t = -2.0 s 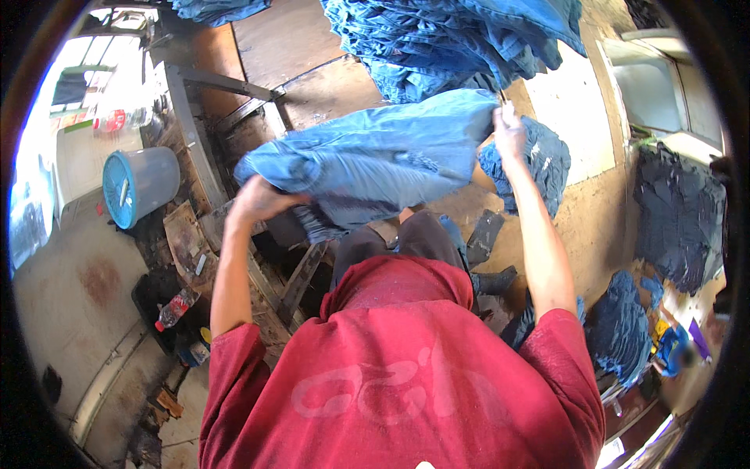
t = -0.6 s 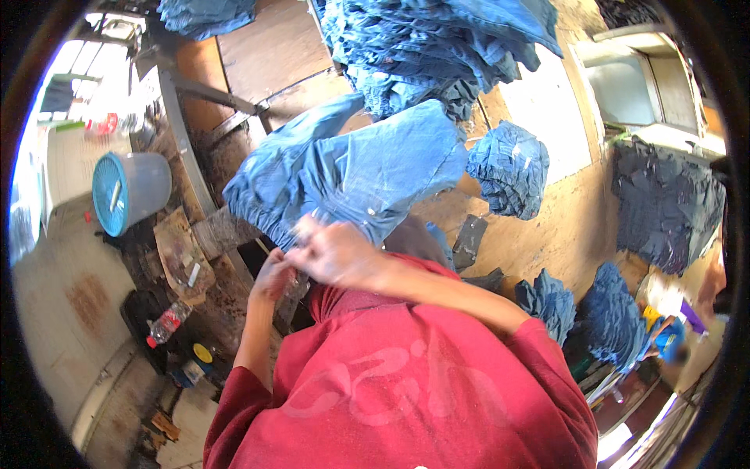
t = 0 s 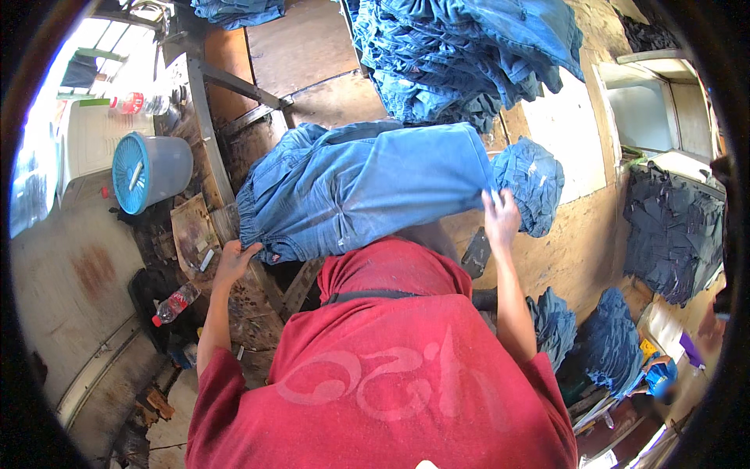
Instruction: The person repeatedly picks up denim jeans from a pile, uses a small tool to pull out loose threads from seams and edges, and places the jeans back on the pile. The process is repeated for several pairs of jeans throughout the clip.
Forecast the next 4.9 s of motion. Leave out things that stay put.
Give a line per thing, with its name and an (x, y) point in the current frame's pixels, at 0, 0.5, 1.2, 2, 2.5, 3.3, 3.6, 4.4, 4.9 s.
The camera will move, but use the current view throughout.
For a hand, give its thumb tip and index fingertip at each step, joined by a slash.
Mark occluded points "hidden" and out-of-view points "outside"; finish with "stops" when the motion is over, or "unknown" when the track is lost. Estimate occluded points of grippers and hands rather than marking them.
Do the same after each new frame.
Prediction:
light blue denim jeans: (363, 188) (370, 182) (366, 170) (365, 159) (369, 168) stops
small white hand tool: (495, 195) (486, 211) (475, 196) (385, 173) (390, 181) (391, 188) (391, 195) (397, 204) (395, 205)
left hand: (265, 244)/(250, 256) (383, 119)/(373, 110) (394, 123)/(385, 131) (401, 107)/(398, 102) stops
right hand: (481, 193)/(492, 195) (475, 205)/(474, 207) (468, 197)/(473, 199) (387, 186)/(387, 174) (391, 195)/(392, 186) (393, 201)/(394, 192) (394, 209)/(393, 199) (395, 215)/(397, 199) (396, 218)/(397, 203)

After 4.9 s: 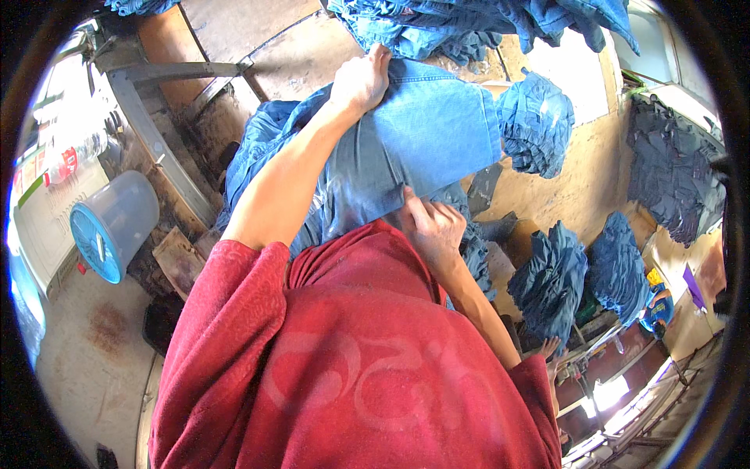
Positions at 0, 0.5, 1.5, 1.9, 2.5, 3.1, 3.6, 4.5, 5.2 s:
light blue denim jeans: (369, 150) (370, 149) (368, 149) (369, 149) (367, 149) (359, 153) (365, 158) (366, 170) (363, 173)
small white hand tool: (405, 189) (407, 180) (409, 183) (403, 179) (410, 185) (411, 176) (419, 166) (437, 183) (438, 188)
left hand: (389, 56)/(382, 52) (389, 56)/(382, 53) (389, 56)/(381, 53) (388, 56)/(379, 52) (391, 57)/(381, 52) (375, 185)/(370, 177) (379, 189)/(372, 182) (414, 193)/(407, 166) (397, 182)/(400, 188)
right hand: (408, 203)/(407, 187) (411, 196)/(410, 182) (410, 196)/(410, 184) (408, 196)/(405, 183) (415, 197)/(414, 183) (413, 162)/(422, 163) (418, 165)/(422, 168) (428, 185)/(426, 179) (426, 187)/(421, 187)

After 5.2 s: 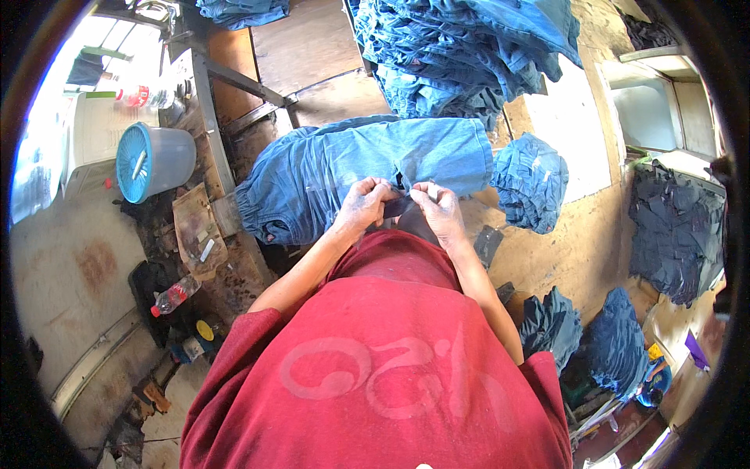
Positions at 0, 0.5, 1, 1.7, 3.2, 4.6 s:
small white hand tool: (422, 193) (420, 196) (428, 195) (435, 196) (438, 198) (401, 186)
left hand: (389, 182)/(392, 191) (386, 185)/(386, 191) (398, 188)/(396, 193) (393, 193)/(390, 199) (390, 203)/(395, 200) (370, 215)/(395, 159)
right hand: (412, 190)/(409, 192) (407, 195)/(405, 196) (414, 187)/(426, 203) (420, 186)/(427, 205) (426, 191)/(428, 200) (402, 202)/(403, 192)

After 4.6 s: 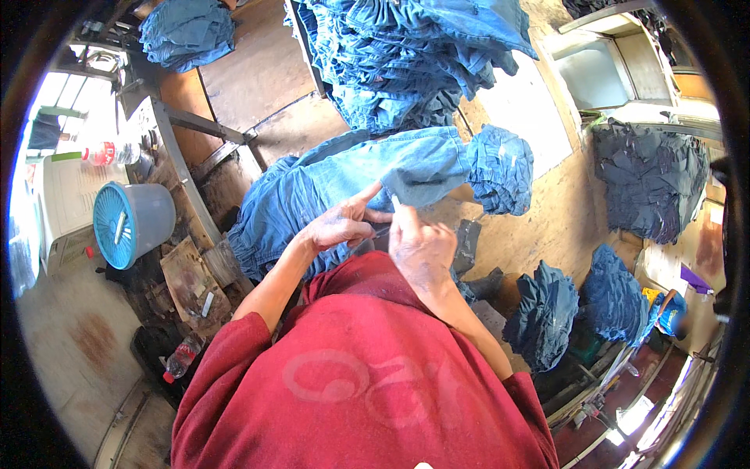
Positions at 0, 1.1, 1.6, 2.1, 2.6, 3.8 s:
small white hand tool: (396, 203) (425, 213) (430, 195) (423, 200) (424, 204) (397, 214)
left hand: (370, 236)/(380, 178) (375, 234)/(375, 175) (378, 240)/(377, 183) (397, 217)/(393, 216) (391, 216)/(389, 225) (366, 238)/(379, 184)
right hand: (400, 217)/(399, 208) (431, 222)/(427, 217) (424, 200)/(429, 202) (430, 207)/(430, 207) (422, 216)/(427, 207) (403, 231)/(402, 215)

